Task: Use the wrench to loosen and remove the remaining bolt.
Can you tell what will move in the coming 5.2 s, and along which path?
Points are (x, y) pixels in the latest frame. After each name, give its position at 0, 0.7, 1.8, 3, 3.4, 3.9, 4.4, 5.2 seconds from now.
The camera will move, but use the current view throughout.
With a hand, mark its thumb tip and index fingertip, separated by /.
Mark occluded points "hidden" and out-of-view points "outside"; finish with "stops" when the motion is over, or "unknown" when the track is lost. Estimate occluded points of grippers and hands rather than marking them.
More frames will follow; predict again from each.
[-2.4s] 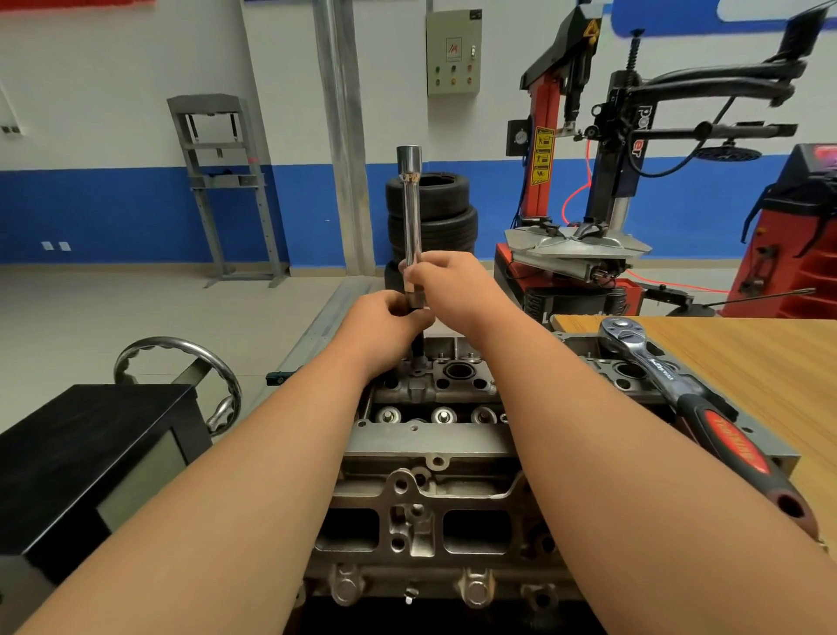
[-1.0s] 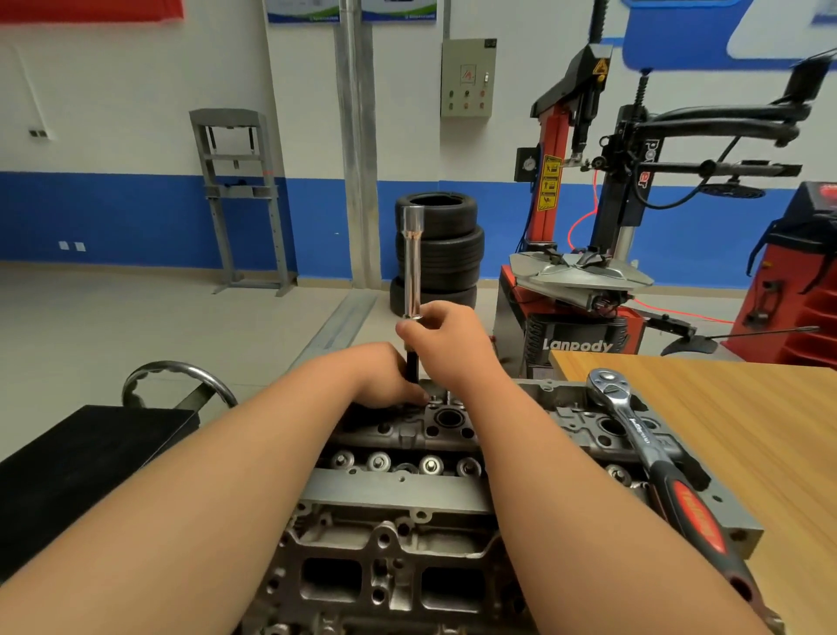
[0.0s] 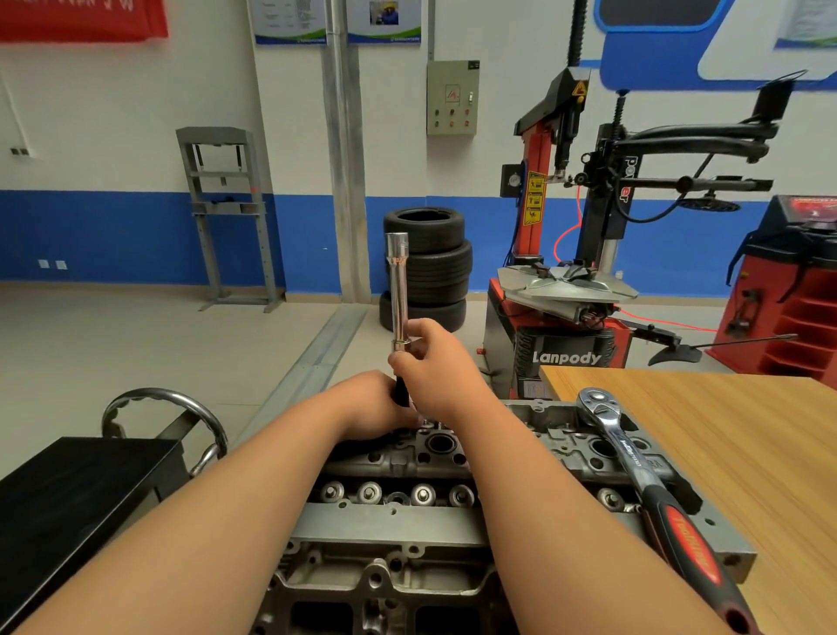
chrome socket extension bar with black bit: (399, 318) (396, 321) (411, 320) (484, 263) (455, 326) (460, 325) (481, 329) (494, 336)
long metal bolts: hidden hidden hidden (384, 382) (382, 407) hidden hidden hidden
left hand: (420, 415)/(411, 417) (423, 411)/(408, 418) (421, 412)/(403, 425) (378, 308)/(370, 341) (367, 322)/(370, 339) (444, 408)/(434, 417) (471, 414)/(455, 420) (455, 412)/(462, 414)
right hand: (392, 351)/(394, 327) (383, 346)/(405, 327) (399, 346)/(403, 323) (463, 265)/(454, 283) (433, 327)/(440, 345) (438, 316)/(444, 353) (467, 282)/(463, 301) (487, 274)/(476, 296)

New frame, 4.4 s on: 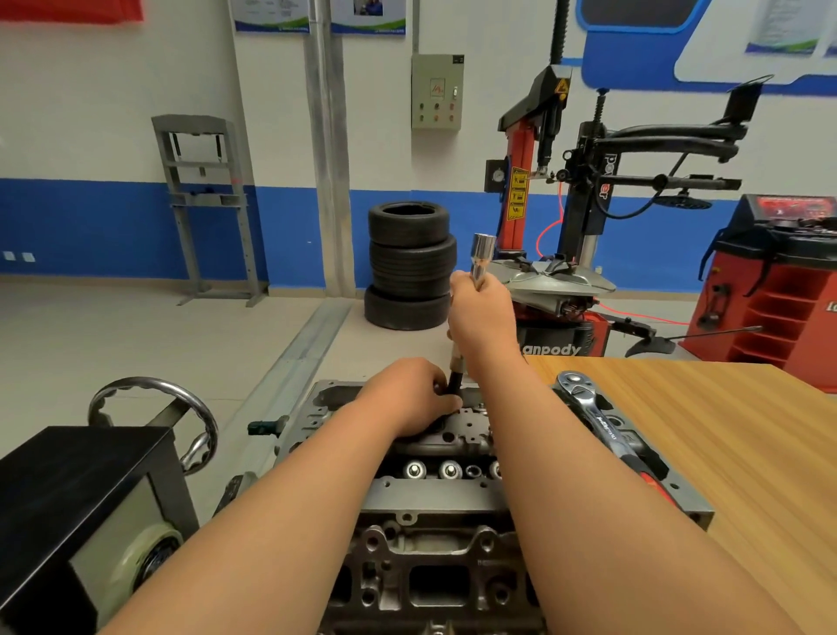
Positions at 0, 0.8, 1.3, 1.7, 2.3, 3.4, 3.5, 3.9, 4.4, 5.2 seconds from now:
chrome socket extension bar with black bit: (468, 314) (481, 321) (485, 328) (474, 327) (465, 319) (467, 331) (468, 331) (461, 335) stops
ratchet wrench with red and black handle: (625, 453) (625, 453) (625, 453) (625, 453) (625, 453) (625, 453) (625, 453) (640, 465) (634, 306) (631, 193)
left hand: (459, 396)/(444, 402) (443, 395)/(450, 397) (442, 400)/(452, 405) (443, 399)/(452, 405) (478, 385)/(472, 393) (476, 383)/(464, 383) (477, 383)/(468, 383) (473, 380)/(460, 373) (472, 380)/(461, 373) (475, 380)/(465, 378)
right hand: (456, 270)/(452, 288) (474, 263)/(464, 283) (478, 272)/(468, 291) (461, 276)/(458, 298) (445, 274)/(452, 308) (472, 316)/(491, 326) (529, 378)/(562, 375) (575, 391)/(584, 387) (498, 277)/(501, 249) (470, 220)/(468, 208)

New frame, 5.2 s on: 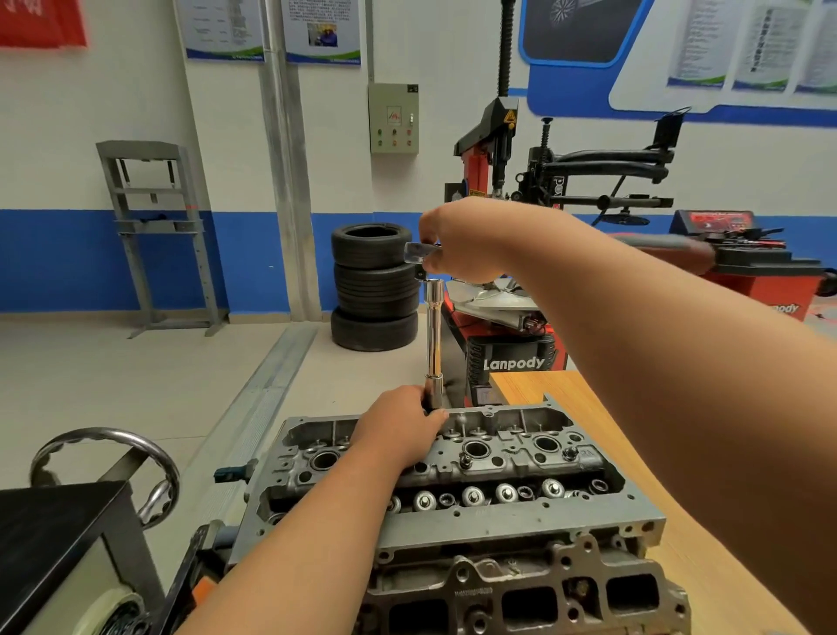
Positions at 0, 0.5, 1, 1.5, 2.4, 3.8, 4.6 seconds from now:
ratchet wrench with red and black handle: (562, 253) (574, 262) (535, 256) (588, 274) (603, 223) (571, 271) (526, 253)
left hand: (444, 406)/(434, 404) (443, 404)/(435, 403) (417, 405)/(406, 412) (437, 305)/(441, 325) (437, 312)/(445, 331) (431, 323)/(443, 331) (452, 316)/(454, 329)
right hand: (429, 256)/(428, 244) (440, 256)/(444, 248) (436, 256)/(427, 253) (439, 268)/(436, 251) (442, 266)/(416, 238) (468, 289)/(470, 277) (502, 268)/(500, 267)

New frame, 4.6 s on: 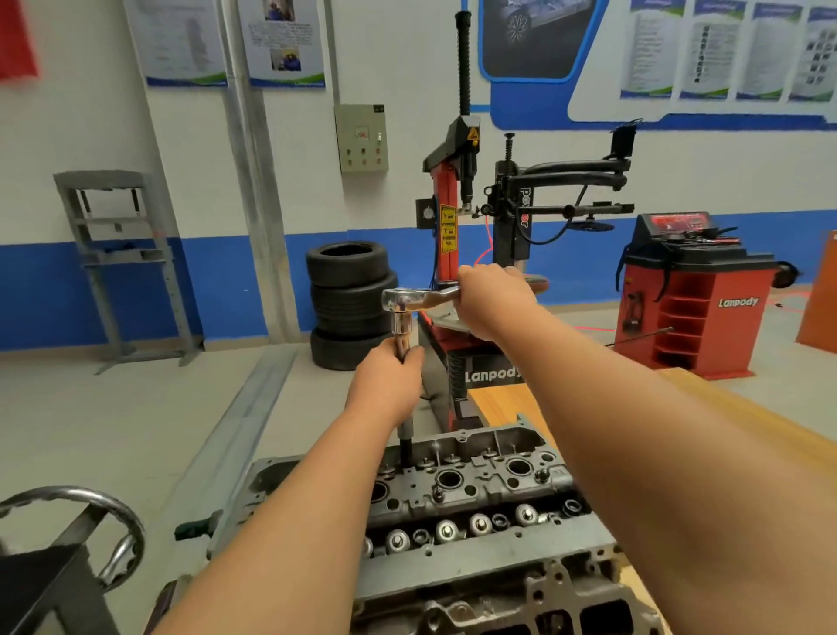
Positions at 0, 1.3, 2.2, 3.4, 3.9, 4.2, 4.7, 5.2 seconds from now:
chrome socket extension bar with black bit: (404, 386) (419, 429) (412, 440) (407, 436) (483, 407) (502, 421) (505, 425) (495, 428)
ratchet wrench with red and black handle: (471, 291) (586, 333) (579, 339) (541, 310) (588, 263) (642, 315) (663, 315) (644, 346)
left hand: (416, 344)/(419, 357) (440, 361)/(440, 388) (427, 382)/(432, 406) (422, 385)/(421, 407) (492, 357)/(502, 373) (519, 378)/(522, 398) (525, 381)/(523, 401) (492, 392)/(501, 416)
right hand: (463, 292)/(461, 291) (427, 325)/(466, 325) (438, 330)/(451, 322) (433, 312)/(439, 310) (489, 275)/(498, 274) (546, 314)/(548, 318) (541, 314)/(555, 321) (523, 341)/(521, 324)

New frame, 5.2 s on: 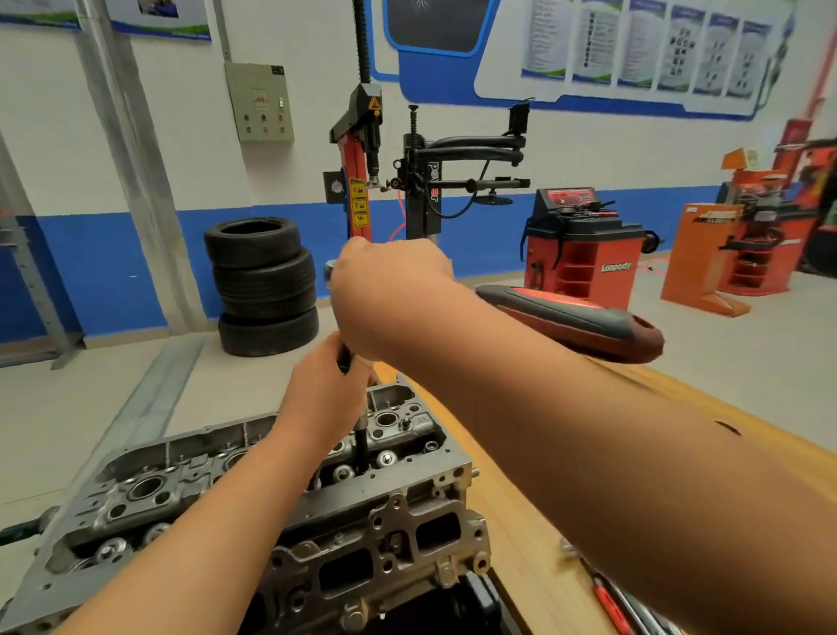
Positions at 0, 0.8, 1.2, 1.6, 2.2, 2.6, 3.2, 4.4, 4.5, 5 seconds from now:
chrome socket extension bar with black bit: (354, 386) (362, 378) (362, 376) (364, 378) (358, 373) (360, 372) (368, 372) (357, 313) (343, 325) (350, 339)
ratchet wrench with red and black handle: (471, 299) (446, 279) (459, 288) (478, 263) (457, 282) (424, 259) (430, 260) (458, 196) (448, 224) (443, 250)
left hand: (354, 354)/(356, 374) (375, 338)/(379, 351) (373, 341)/(380, 354) (379, 343)/(379, 356) (374, 344)/(373, 357) (375, 353)/(375, 362) (377, 357)/(374, 357) (374, 291)/(374, 303) (362, 309)/(363, 321) (366, 327)/(368, 342)
right hand: (367, 301)/(365, 285) (439, 274)/(443, 264) (521, 304)/(508, 291) (505, 260)/(523, 263) (482, 281)/(501, 283) (446, 263)/(449, 254) (444, 257)/(433, 257) (436, 189)/(429, 191) (429, 222)/(422, 224) (431, 247)/(427, 246)

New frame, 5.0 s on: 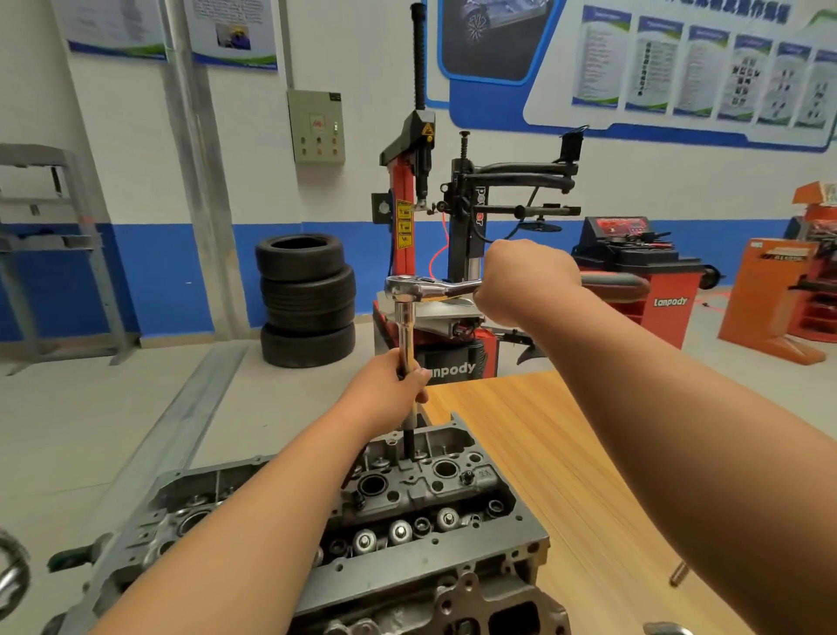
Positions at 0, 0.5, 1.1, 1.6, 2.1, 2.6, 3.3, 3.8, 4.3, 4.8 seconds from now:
chrome socket extension bar with black bit: (407, 376) (398, 374) (402, 382) (400, 379) (393, 378) (433, 353) (465, 370) (464, 370) (457, 366) (500, 384)
ratchet wrench with red and black handle: (517, 287) (513, 289) (515, 305) (519, 293) (424, 292) (547, 256) (587, 301) (588, 295) (478, 282) (582, 261)
left hand: (425, 364)/(426, 380) (416, 365)/(415, 374) (416, 375)/(412, 383) (414, 373)/(411, 374) (409, 377)/(400, 382) (448, 345)/(441, 360) (481, 370)/(473, 381) (478, 370)/(475, 377) (471, 368)/(467, 370) (522, 376)/(518, 391)
right hand: (503, 283)/(500, 282) (490, 288)/(481, 284) (478, 310)/(465, 299) (480, 284)/(484, 298) (395, 288)/(393, 286) (513, 254)/(525, 258) (552, 300)/(547, 295) (557, 275)/(544, 293) (474, 283)/(474, 288) (551, 261)/(560, 266)

